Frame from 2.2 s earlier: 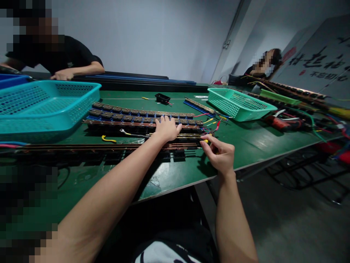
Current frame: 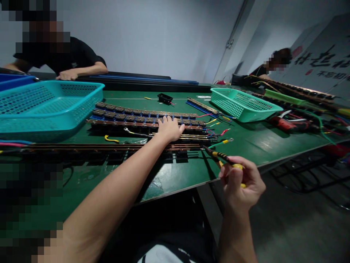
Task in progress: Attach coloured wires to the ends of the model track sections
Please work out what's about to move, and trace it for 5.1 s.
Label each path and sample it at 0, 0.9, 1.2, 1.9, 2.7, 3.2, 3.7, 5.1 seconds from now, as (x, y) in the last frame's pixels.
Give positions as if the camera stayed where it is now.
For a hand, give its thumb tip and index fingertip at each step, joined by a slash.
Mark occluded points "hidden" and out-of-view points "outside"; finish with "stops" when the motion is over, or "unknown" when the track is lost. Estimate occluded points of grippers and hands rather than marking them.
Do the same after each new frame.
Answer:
yellow and black handled pliers: (221, 161) (237, 165) (234, 114) (209, 109) (209, 110) (223, 114) (217, 116) (223, 117)
right hand: (230, 165)/(228, 160) (239, 176)/(266, 163) (233, 112)/(251, 94) (206, 103)/(210, 102) (207, 102)/(208, 104) (231, 104)/(228, 103) (216, 109)/(217, 109) (231, 105)/(226, 110)

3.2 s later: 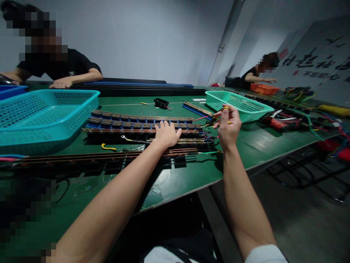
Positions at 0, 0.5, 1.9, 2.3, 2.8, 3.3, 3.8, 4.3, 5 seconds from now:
yellow and black handled pliers: (218, 118) (212, 120) (218, 120) (223, 121) (222, 132) (214, 137) (206, 141) (220, 136) (234, 141)
right hand: (225, 108)/(222, 107) (211, 113)/(212, 113) (225, 109)/(220, 113) (232, 113)/(227, 112) (228, 126)/(224, 123) (208, 135)/(208, 133) (198, 140)/(199, 142) (220, 129)/(217, 132) (252, 140)/(247, 133)

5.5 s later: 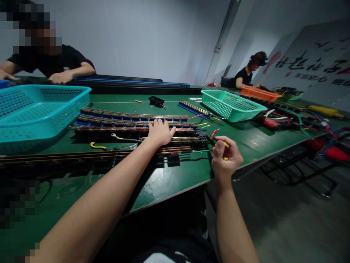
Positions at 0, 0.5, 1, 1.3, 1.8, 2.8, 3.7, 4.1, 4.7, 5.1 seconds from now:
yellow and black handled pliers: (218, 145) (217, 145) (223, 146) (230, 164) (216, 162) (232, 124) (200, 111) (193, 115) (202, 112) (212, 113)
right hand: (216, 141)/(215, 139) (216, 143)/(212, 143) (228, 148)/(233, 139) (255, 171)/(250, 157) (228, 166)/(224, 161) (235, 126)/(258, 102) (196, 107)/(197, 106) (186, 115)/(187, 116) (202, 105)/(201, 107) (214, 107)/(213, 103)

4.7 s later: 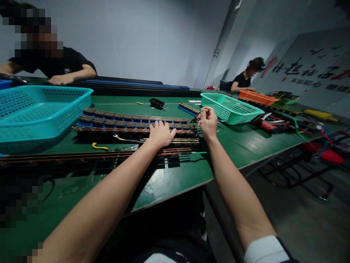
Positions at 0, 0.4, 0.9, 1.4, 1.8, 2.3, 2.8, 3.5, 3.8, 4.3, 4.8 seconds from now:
yellow and black handled pliers: (202, 115) (211, 116) (214, 118) (214, 118) (209, 120) (200, 125) (210, 121) (220, 128) (216, 130) (210, 134) (204, 138)
left hand: (175, 129)/(166, 126) (175, 129)/(166, 126) (175, 129)/(167, 126) (175, 129)/(166, 117) (175, 128)/(166, 116) (175, 128)/(165, 114) (175, 128)/(165, 113) (175, 128)/(168, 114) (175, 129)/(169, 119) (175, 129)/(168, 122) (176, 129)/(168, 124)
right hand: (202, 107)/(201, 109) (213, 110)/(212, 106) (223, 109)/(218, 107) (223, 109)/(217, 108) (211, 111)/(206, 113) (193, 120)/(191, 123) (217, 110)/(212, 113) (232, 126)/(228, 121) (224, 127)/(221, 121) (208, 130)/(206, 127) (196, 137)/(195, 135)

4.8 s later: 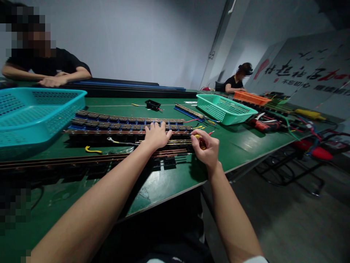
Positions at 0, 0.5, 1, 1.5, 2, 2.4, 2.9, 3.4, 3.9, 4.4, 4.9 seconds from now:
yellow and black handled pliers: (199, 139) (202, 137) (191, 144) (212, 133) (219, 143) (215, 146) (209, 153) (216, 146) (221, 157) (212, 163) (201, 175)
right hand: (191, 138)/(190, 136) (197, 135)/(197, 132) (184, 143)/(183, 140) (219, 127)/(215, 128) (236, 142)/(230, 136) (219, 142)/(217, 139) (200, 150)/(199, 148) (230, 144)/(224, 144) (236, 167)/(234, 156) (231, 170)/(224, 161) (195, 184)/(193, 179)

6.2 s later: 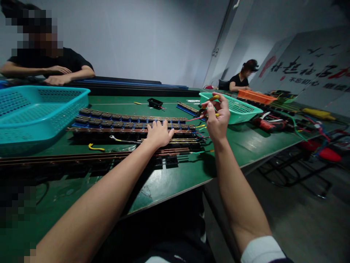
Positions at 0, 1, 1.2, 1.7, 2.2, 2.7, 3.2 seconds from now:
yellow and black handled pliers: (207, 107) (197, 117) (195, 118) (201, 114) (213, 118) (212, 117) (206, 119)
right hand: (212, 105)/(215, 94) (189, 115)/(190, 116) (188, 116)/(189, 117) (200, 108)/(200, 108) (222, 108)/(218, 107) (220, 107)/(216, 107) (206, 110)/(202, 114)

